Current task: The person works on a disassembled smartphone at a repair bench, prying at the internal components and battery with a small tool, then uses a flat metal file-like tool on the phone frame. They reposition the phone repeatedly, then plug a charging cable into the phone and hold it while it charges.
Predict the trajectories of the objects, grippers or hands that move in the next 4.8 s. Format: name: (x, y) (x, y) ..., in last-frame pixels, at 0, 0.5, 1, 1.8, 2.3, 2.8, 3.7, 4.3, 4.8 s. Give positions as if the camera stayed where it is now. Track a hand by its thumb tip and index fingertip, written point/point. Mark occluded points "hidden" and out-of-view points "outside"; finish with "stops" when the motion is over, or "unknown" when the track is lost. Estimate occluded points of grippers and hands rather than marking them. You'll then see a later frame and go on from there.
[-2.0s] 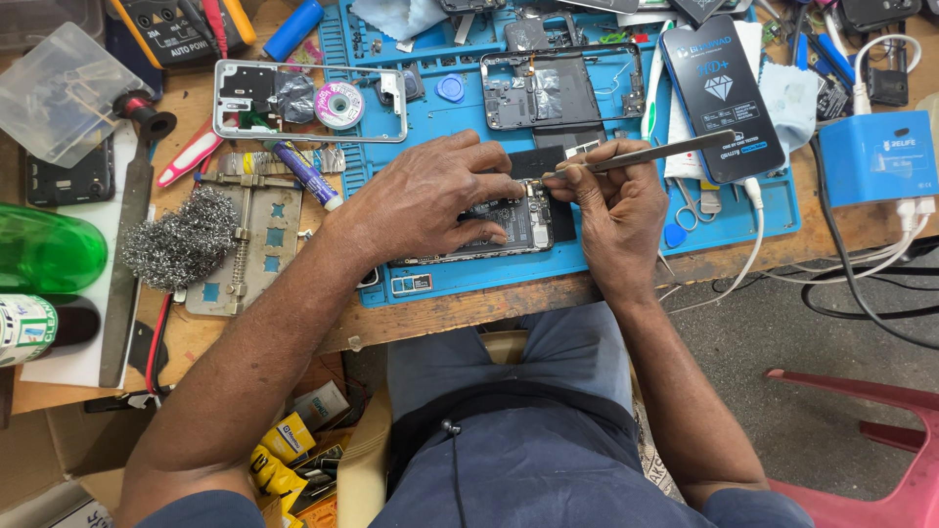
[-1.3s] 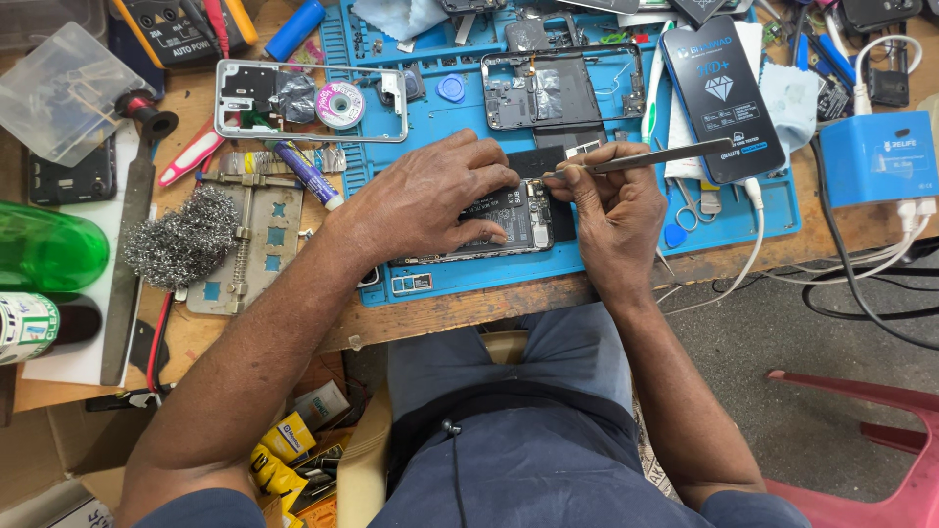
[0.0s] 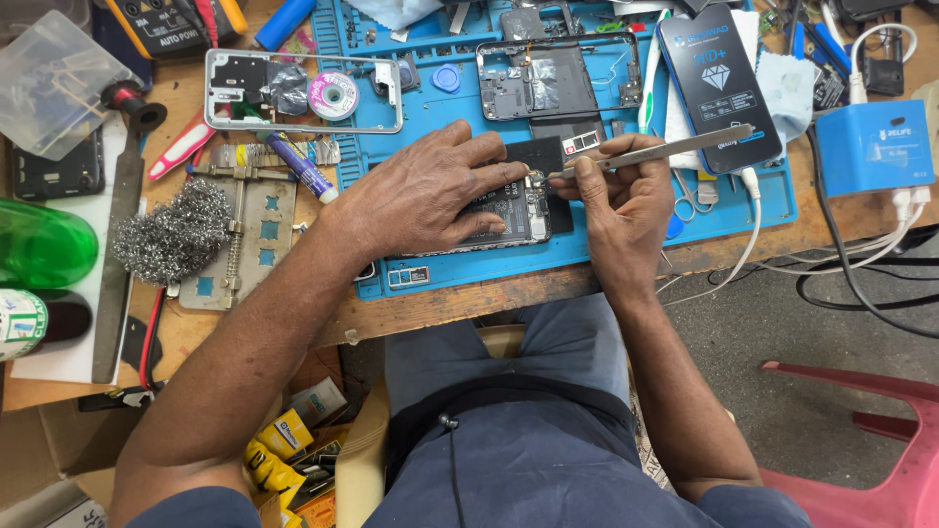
left hand: (498, 235)/(522, 170) (501, 233)/(525, 167) (499, 234)/(523, 168) (501, 235)/(527, 180) (497, 235)/(529, 186) (495, 232)/(528, 195) (498, 233)/(535, 181) stops

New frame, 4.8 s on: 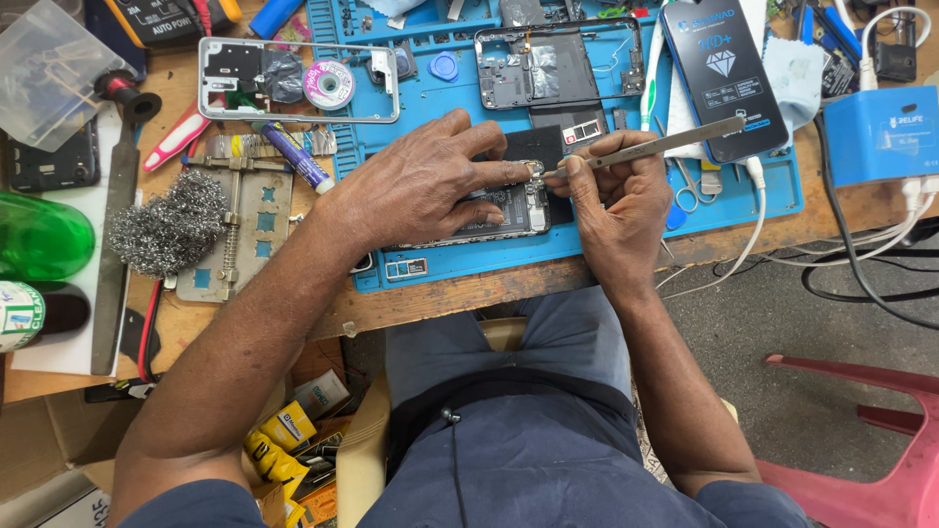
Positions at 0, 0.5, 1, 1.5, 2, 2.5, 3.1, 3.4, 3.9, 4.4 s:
long flat metal tweezers: (650, 147) (639, 164) (643, 158) (675, 166) (699, 148) (651, 135) (648, 137) stops
left hand: (497, 226)/(534, 173) (499, 225)/(533, 174) (497, 223)/(531, 171) (497, 229)/(517, 144) (499, 254)/(515, 156) (498, 255)/(521, 166) (497, 255)/(520, 164) (500, 256)/(530, 170) stops
right hand: (574, 161)/(597, 147) (564, 169)/(579, 166) (566, 165)/(582, 162) (590, 158)/(606, 156) (617, 168)/(641, 146) (575, 151)/(599, 139) (571, 155)/(595, 143) (573, 157)/(596, 146) stops

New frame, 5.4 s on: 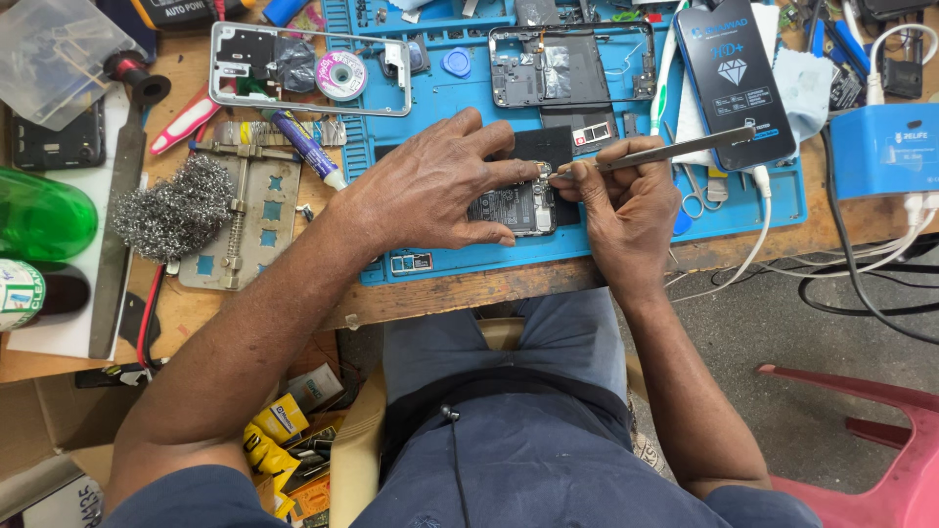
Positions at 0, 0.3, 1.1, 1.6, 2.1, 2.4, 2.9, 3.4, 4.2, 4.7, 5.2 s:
long flat metal tweezers: (657, 153) (667, 150) (657, 145) (656, 145) (658, 143) (692, 146) (581, 124) (577, 115) (695, 190) (721, 218) (719, 200)
left hand: (508, 254)/(538, 169) (507, 255)/(524, 159) (503, 252)/(529, 173) (502, 252)/(530, 169) (501, 256)/(528, 164) (504, 251)/(510, 151) (502, 248)/(526, 156) (501, 254)/(531, 156) (510, 249)/(527, 151) (544, 187)/(547, 135) (637, 139)/(649, 128)
right hand: (580, 163)/(601, 160) (591, 158)/(612, 153) (582, 153)/(602, 145) (582, 152)/(602, 144) (584, 146)/(606, 139) (629, 143)/(644, 134) (550, 164)/(552, 170) (547, 164)/(551, 173) (704, 221)/(709, 176) (730, 251)/(738, 216) (736, 223)/(744, 190)

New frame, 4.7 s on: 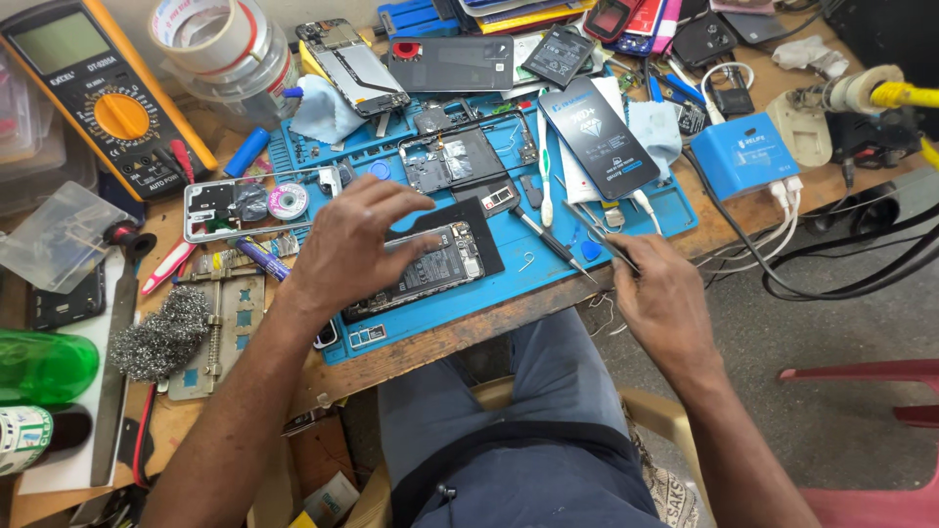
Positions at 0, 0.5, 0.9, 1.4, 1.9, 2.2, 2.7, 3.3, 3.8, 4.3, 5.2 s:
opened smartphone with exposed battery: (414, 271) (414, 271) (414, 271) (414, 271) (414, 271) (414, 271) (420, 269) (421, 268) (419, 268) (423, 266) (446, 285)
long flat metal tweezers: (603, 238) (598, 223) stops
small black phone speaker module: (531, 191) (523, 196) (517, 200) (544, 198) (512, 226) (509, 242) (467, 254) (466, 253) (465, 261) (466, 261) (512, 269)
left hand: (440, 245)/(431, 207) (525, 194)/(531, 183) (530, 185)/(521, 189) (533, 189)/(536, 185) (451, 194)/(454, 175) (419, 199)/(412, 182) (433, 307)/(429, 218) (433, 312)/(431, 222) (432, 311)/(432, 225) (439, 301)/(432, 222) (503, 265)/(490, 253)
right hand: (617, 261)/(612, 233) (619, 238)/(611, 212) (605, 249)/(606, 222) (557, 212)/(559, 182) (514, 241)/(514, 219) (506, 252)/(507, 240) (470, 260)/(461, 235) (470, 260)/(461, 237) (469, 266)/(460, 251) (476, 277)/(471, 242) (507, 286)/(499, 278)

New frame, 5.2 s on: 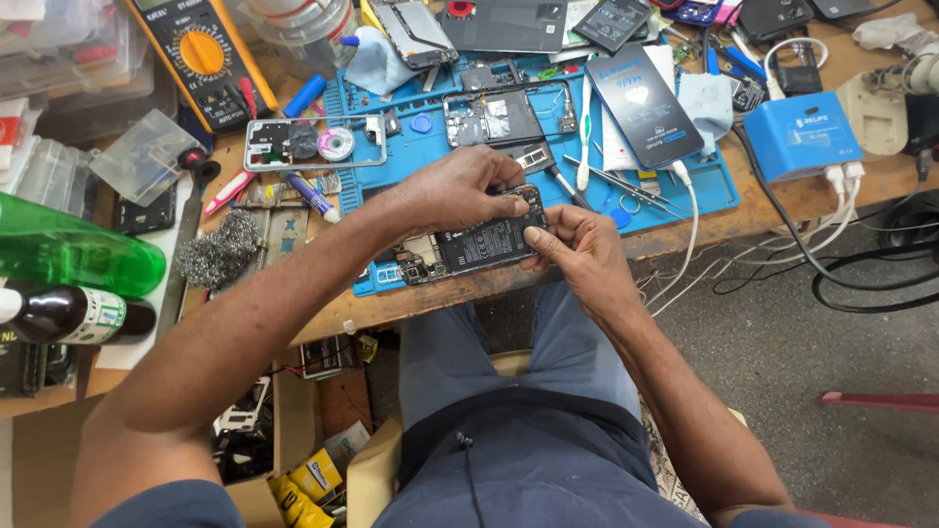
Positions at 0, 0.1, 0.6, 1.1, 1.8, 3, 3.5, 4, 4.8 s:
opened smartphone with exposed battery: (472, 238) (473, 241) (475, 257) (512, 251) (504, 255) (520, 319) (464, 264) (454, 256) (504, 281)
white charging cable: (807, 252) (807, 252) (807, 252) (807, 252) (807, 252) (807, 252) (807, 252) (796, 257) (761, 317)
left hand: (526, 214)/(516, 203) (529, 214)/(520, 211) (522, 207)/(517, 212) (462, 234)/(490, 235) (462, 262)/(478, 256) (535, 263)/(550, 239) (543, 281)/(571, 215) (564, 250)/(555, 235) (594, 282)/(596, 267)
right hand: (528, 234)/(521, 227) (531, 234)/(525, 230) (536, 244)/(524, 223) (582, 213)/(565, 214) (567, 223)/(550, 220) (581, 247)/(576, 245) (647, 275)/(700, 238) (783, 280)/(786, 264) (736, 391)/(734, 397)

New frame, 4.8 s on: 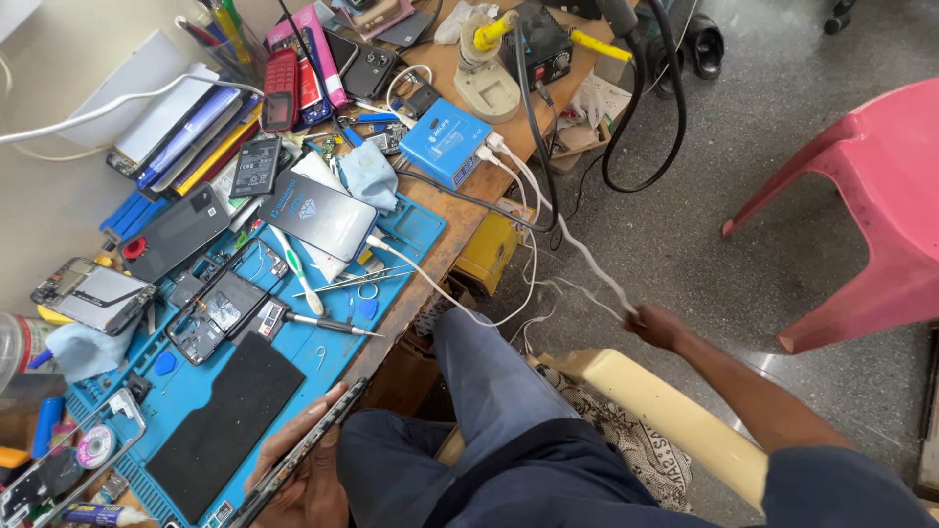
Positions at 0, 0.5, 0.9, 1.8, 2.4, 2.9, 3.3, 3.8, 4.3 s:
opened smartphone with exposed battery: (298, 455) (270, 464) (264, 466) (232, 500) (193, 461) (201, 465) (202, 466) (199, 451) (223, 446)
white charging cable: (582, 252) (641, 308) (666, 260) (533, 221) (533, 221) (533, 221) (533, 221) (539, 233) (541, 216)
thin white charging cable: (527, 235) (527, 235) (527, 235) (498, 289) (516, 290) (506, 282) (507, 262) (530, 281) (531, 263)
left hand: (328, 421)/(320, 409) (336, 427)/(325, 413) (335, 430)/(315, 416) (301, 451)/(290, 470) (277, 429)/(249, 466) (282, 430)/(257, 470) (282, 432)/(252, 470) (274, 439)/(252, 466) (279, 422)/(255, 421)
right hand: (612, 325)/(618, 328) (837, 392)/(848, 386) (830, 284)/(833, 294) (522, 272)/(517, 262) (550, 277)/(539, 276) (510, 275)/(499, 268) (511, 230)/(492, 210) (522, 316)/(529, 310) (590, 273)/(581, 264)

